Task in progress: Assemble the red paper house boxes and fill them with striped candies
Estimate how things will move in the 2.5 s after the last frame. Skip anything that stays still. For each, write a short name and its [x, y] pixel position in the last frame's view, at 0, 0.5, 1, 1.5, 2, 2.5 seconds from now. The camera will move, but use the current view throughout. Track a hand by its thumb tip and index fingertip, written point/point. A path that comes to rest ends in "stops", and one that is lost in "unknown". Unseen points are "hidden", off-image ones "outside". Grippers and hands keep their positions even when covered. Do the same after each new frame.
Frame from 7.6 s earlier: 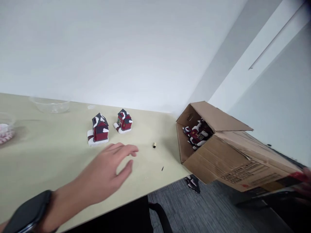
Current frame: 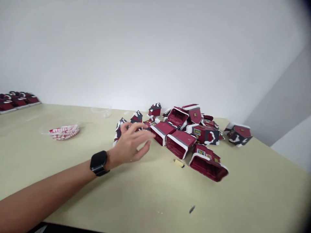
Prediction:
red paper house box: [155, 111] [155, 111] [155, 111] [155, 116] [150, 123] hidden
red paper house box: hidden hidden hidden hidden [188, 112] [171, 98]
left hand: [148, 140]/[155, 137] [133, 109]/[132, 106] [140, 106]/[143, 107] [158, 110]/[158, 109] [145, 117]/[151, 117] [153, 106]/[158, 81]

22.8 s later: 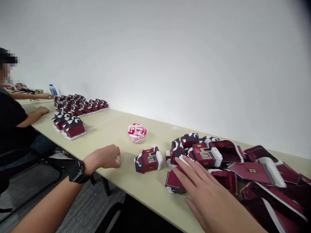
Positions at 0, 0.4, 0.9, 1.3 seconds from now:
red paper house box: [176, 180] [172, 173] [190, 164] [184, 176]
red and white striped candy: [118, 159] [122, 161] [135, 149] [167, 165]
left hand: [116, 164]/[113, 166] [123, 164]/[123, 164] [136, 153]/[135, 144] [170, 172]/[169, 159]
right hand: [190, 190]/[175, 173] [178, 179]/[164, 170] [211, 162]/[198, 145] [201, 177]/[190, 160]

